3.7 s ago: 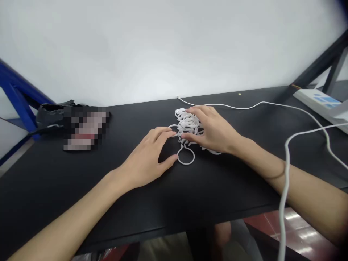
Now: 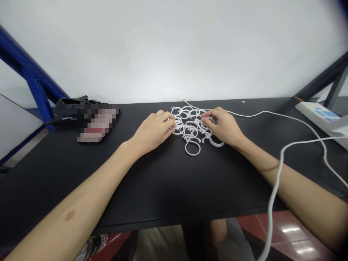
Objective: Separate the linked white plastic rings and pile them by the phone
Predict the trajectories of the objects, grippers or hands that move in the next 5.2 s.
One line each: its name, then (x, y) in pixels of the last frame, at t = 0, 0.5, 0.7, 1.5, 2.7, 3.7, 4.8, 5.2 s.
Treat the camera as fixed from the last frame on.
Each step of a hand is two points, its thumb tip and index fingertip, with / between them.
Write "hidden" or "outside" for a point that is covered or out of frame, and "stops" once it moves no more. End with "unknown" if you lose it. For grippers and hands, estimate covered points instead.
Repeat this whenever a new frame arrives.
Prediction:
white plastic ring: hidden (189, 124) (192, 128) (192, 130) (184, 134) (182, 134) (152, 122) (150, 122)
left hand: (173, 128)/(173, 129) (191, 127)/(187, 131) (194, 129)/(192, 135) (198, 137)/(196, 141) (192, 139)/(187, 128) (190, 139)/(186, 128) (162, 125)/(156, 117) (161, 125)/(154, 115)
right hand: (203, 119)/(202, 119) (193, 130)/(187, 118) (193, 128)/(190, 127) (193, 126)/(190, 128) (191, 131)/(186, 126) (192, 132)/(188, 133) (188, 139)/(187, 135) (189, 137)/(190, 139)

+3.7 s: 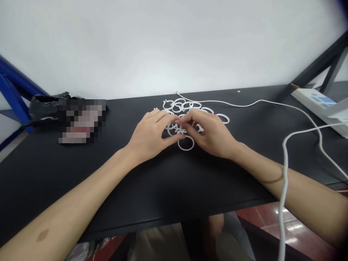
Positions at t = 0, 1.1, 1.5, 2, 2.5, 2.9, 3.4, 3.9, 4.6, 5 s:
white plastic ring: (173, 128) (142, 118) (140, 117) (141, 118) (142, 124) (143, 123) (142, 122) (139, 122) (138, 117) hidden
left hand: (183, 133)/(178, 122) (153, 120)/(146, 111) (152, 120)/(144, 109) (149, 121)/(145, 111) (154, 123)/(148, 115) (152, 125)/(148, 114) (151, 124)/(147, 115) (149, 124)/(150, 115) (143, 120)/(144, 112) (134, 116)/(137, 114)
right hand: (184, 126)/(180, 127) (181, 133)/(181, 129) (182, 131)/(183, 133) (184, 129)/(185, 132) (183, 129)/(183, 131) (183, 129)/(183, 133) (182, 130)/(182, 132) (180, 130)/(183, 132) (182, 129)/(181, 130) (182, 128)/(181, 130)

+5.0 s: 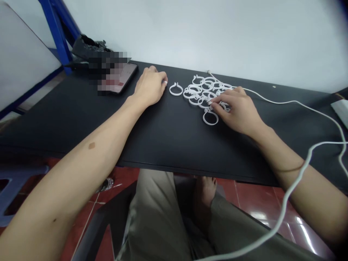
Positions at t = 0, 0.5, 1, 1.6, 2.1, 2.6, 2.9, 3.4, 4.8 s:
white plastic ring: (176, 90) (176, 90) (176, 90) (174, 92) (202, 98) (206, 98) (210, 102) (208, 102) (172, 82)
left hand: (166, 82)/(168, 82) (158, 82)/(161, 87) (155, 78)/(156, 74) (171, 85)/(168, 89) (203, 90)/(204, 91) (208, 105)/(211, 92) (211, 112)/(210, 100) (208, 109)/(208, 100) (211, 99)/(216, 87)
right hand: (213, 104)/(210, 107) (213, 105)/(209, 108) (214, 104)/(210, 107) (216, 103)/(214, 105) (213, 105)/(208, 92) (221, 97)/(213, 99) (220, 99)/(213, 103) (215, 100)/(212, 95) (218, 96)/(221, 98)

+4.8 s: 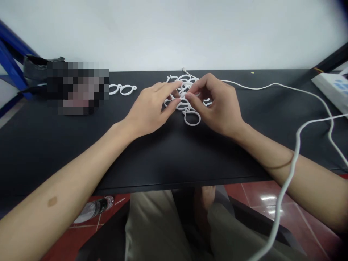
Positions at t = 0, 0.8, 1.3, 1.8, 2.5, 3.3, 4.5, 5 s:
white plastic ring: (182, 95) (181, 96) (181, 99) (182, 102) hidden hidden (119, 84) (119, 84)
white plastic ring: hidden hidden hidden hidden (174, 106) (174, 106) (176, 106) (177, 97)
left hand: (180, 99)/(183, 85) (189, 107)/(192, 83) (187, 109)/(187, 91) (189, 114)/(188, 98) (139, 90)/(134, 88) (133, 90)/(131, 88) (187, 115)/(189, 93) (180, 105)/(183, 91)
right hand: (185, 95)/(189, 97) (186, 94)/(184, 90) (188, 95)/(187, 98) (190, 93)/(188, 102) (187, 109)/(189, 109) (186, 105)/(187, 106) (181, 106)/(177, 106) (190, 94)/(179, 92)

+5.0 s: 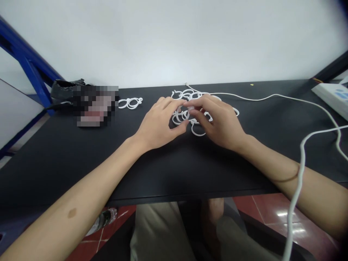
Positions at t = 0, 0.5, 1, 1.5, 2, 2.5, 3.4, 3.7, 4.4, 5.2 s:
white plastic ring: (182, 114) (183, 115) (140, 97) (137, 103) (137, 103) (137, 103) (137, 103) hidden hidden hidden
white plastic ring: hidden hidden (170, 112) (171, 112) (175, 106) (177, 122) (182, 118) (172, 110) (135, 103) (135, 103)
left hand: (184, 120)/(187, 107) (186, 121)/(188, 108) (146, 102)/(143, 90) (169, 119)/(170, 117) (169, 109)/(171, 110) (175, 110)/(179, 114) (183, 123)/(185, 111) (174, 114)/(175, 102) (176, 112)/(176, 111) (177, 117)/(181, 117)
right hand: (193, 111)/(184, 108) (194, 112)/(188, 113) (186, 127)/(182, 118) (189, 124)/(185, 125) (188, 120)/(184, 111) (188, 121)/(181, 118) (191, 117)/(188, 117) (187, 120)/(183, 110) (186, 120)/(183, 124) (187, 121)/(181, 119)

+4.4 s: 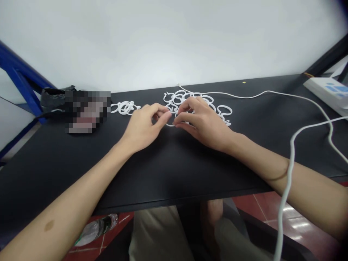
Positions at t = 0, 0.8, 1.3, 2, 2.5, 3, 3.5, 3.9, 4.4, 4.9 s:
white plastic ring: (170, 120) (170, 127) (172, 119) (131, 106) (130, 107) stops
white plastic ring: hidden hidden hidden (165, 112) (164, 111) (172, 115) (177, 120) (175, 122) (178, 121) (176, 124)
left hand: (167, 114)/(169, 113) (169, 119)/(173, 118) (175, 124)/(177, 110) (139, 106)/(134, 92) (159, 113)/(156, 113) (173, 114)/(171, 113) (177, 119)/(176, 119) (174, 117)/(174, 117) (180, 128)/(181, 115) (182, 130)/(178, 122)
right hand: (178, 122)/(176, 125) (179, 123)/(173, 121) (183, 116)/(179, 118) (184, 120)/(181, 114) (182, 125)/(181, 119) (178, 123)/(174, 112) (182, 124)/(175, 118) (178, 120)/(175, 118) (180, 120)/(178, 120) (176, 123)/(177, 120)

